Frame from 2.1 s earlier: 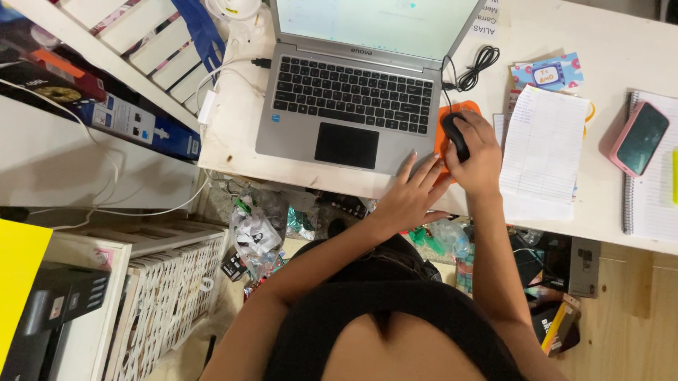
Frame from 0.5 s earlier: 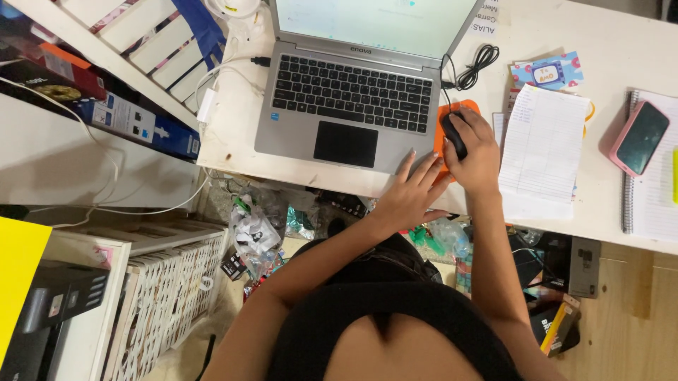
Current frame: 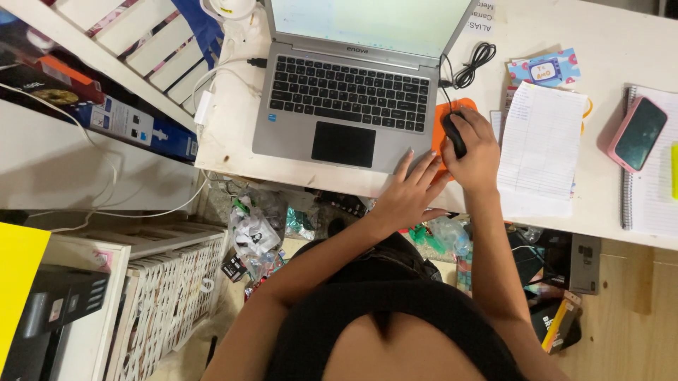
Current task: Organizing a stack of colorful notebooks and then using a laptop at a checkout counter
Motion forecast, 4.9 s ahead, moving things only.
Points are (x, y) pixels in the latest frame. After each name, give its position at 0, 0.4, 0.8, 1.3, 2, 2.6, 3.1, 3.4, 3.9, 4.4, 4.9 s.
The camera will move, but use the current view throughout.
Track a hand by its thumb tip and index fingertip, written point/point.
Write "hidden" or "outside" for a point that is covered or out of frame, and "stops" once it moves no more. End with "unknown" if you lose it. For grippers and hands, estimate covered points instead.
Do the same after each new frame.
left hand: (451, 213)/(452, 172) (451, 213)/(452, 172) (451, 213)/(451, 174) (452, 212)/(452, 173) (296, 125)/(281, 99) (306, 113)/(291, 87) (308, 111)/(292, 83) (309, 111)/(293, 82) (308, 108)/(290, 80) (310, 111)/(291, 81) (318, 112)/(294, 79)
right hand: (449, 137)/(451, 116) (449, 137)/(451, 115) (449, 135)/(452, 113) (450, 136)/(452, 115) (354, 150)/(362, 117) (342, 139)/(351, 111) (344, 137)/(355, 107) (345, 140)/(356, 111) (337, 131)/(354, 87) (366, 130)/(390, 94) (372, 120)/(393, 99)

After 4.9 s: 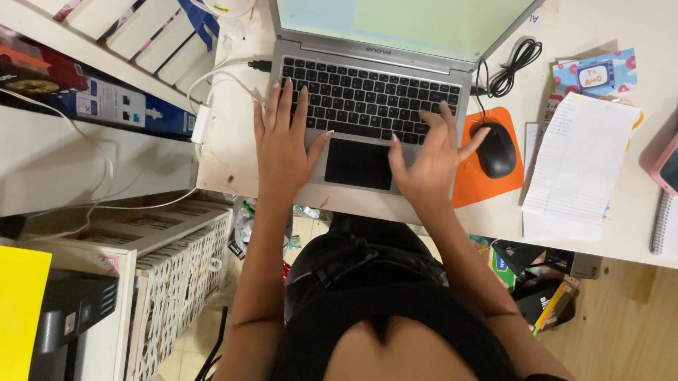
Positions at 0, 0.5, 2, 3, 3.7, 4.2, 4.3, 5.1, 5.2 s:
left hand: (335, 130)/(306, 91) (322, 127)/(306, 97) (338, 126)/(331, 95) (328, 115)/(325, 92) (334, 116)/(317, 82) (324, 113)/(292, 77) (323, 111)/(288, 77) (342, 110)/(317, 74) (347, 112)/(325, 75)
right hand: (395, 138)/(421, 117) (337, 131)/(359, 99) (349, 143)/(366, 112) (338, 142)/(348, 114) (408, 146)/(425, 129) (412, 144)/(420, 132) (411, 143)/(419, 131) stops

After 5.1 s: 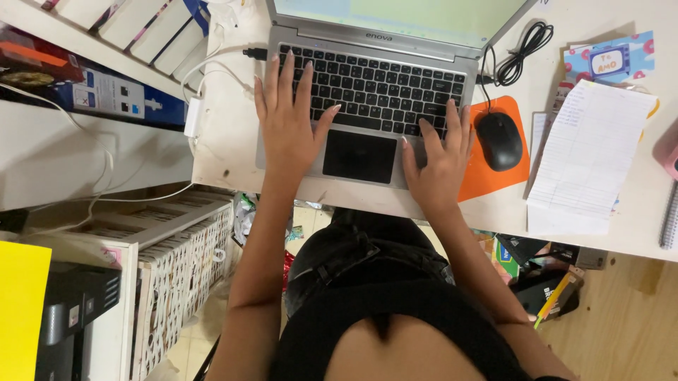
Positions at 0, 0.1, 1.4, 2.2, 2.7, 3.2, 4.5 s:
left hand: (338, 103)/(312, 65) (344, 105)/(320, 66) (419, 121)/(410, 86) (405, 145)/(400, 105) (406, 147)/(400, 110) (409, 144)/(403, 109) (406, 148)/(401, 126)
right hand: (405, 139)/(420, 123) (406, 138)/(420, 122) (409, 138)/(420, 124) (404, 139)/(436, 115) (405, 138)/(430, 117) (403, 139)/(429, 117) (407, 138)/(436, 113)

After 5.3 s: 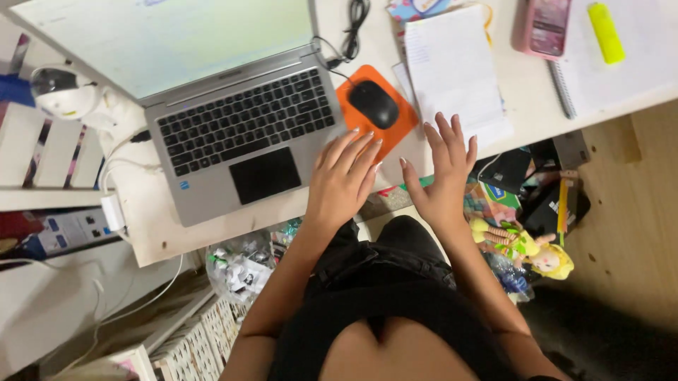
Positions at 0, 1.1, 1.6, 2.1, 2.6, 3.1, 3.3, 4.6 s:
left hand: (378, 163)/(382, 140) outside outside outside outside outside outside outside
right hand: (401, 161)/(423, 127) outside outside outside outside outside outside outside

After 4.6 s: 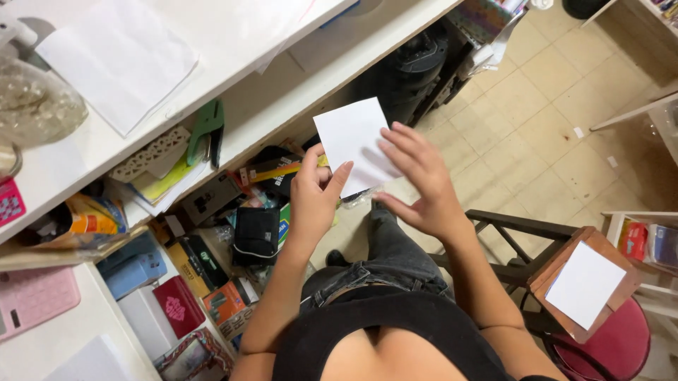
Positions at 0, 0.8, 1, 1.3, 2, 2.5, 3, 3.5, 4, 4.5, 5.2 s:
small white card with black printed side: (357, 145) outside outside stops
small pineapple-print packet: hidden hidden hidden hidden hidden hidden hidden (250, 70) (250, 70) (227, 51) (250, 71)
left hand: (350, 165)/(339, 150) outside outside (413, 2)/outside (331, 117)/(319, 69) (304, 139)/(296, 101) (272, 86)/(253, 55) (280, 86)/(255, 66) (272, 91)/(247, 68) (258, 84)/(234, 69) (231, 88)/(218, 58)
right hand: (367, 190)/(377, 142) outside outside outside (328, 87)/(323, 64) (310, 117)/(310, 90) (280, 86)/(268, 49) (286, 89)/(277, 59) (281, 93)/(270, 71) (259, 58)/(241, 53) (275, 77)/(267, 82)

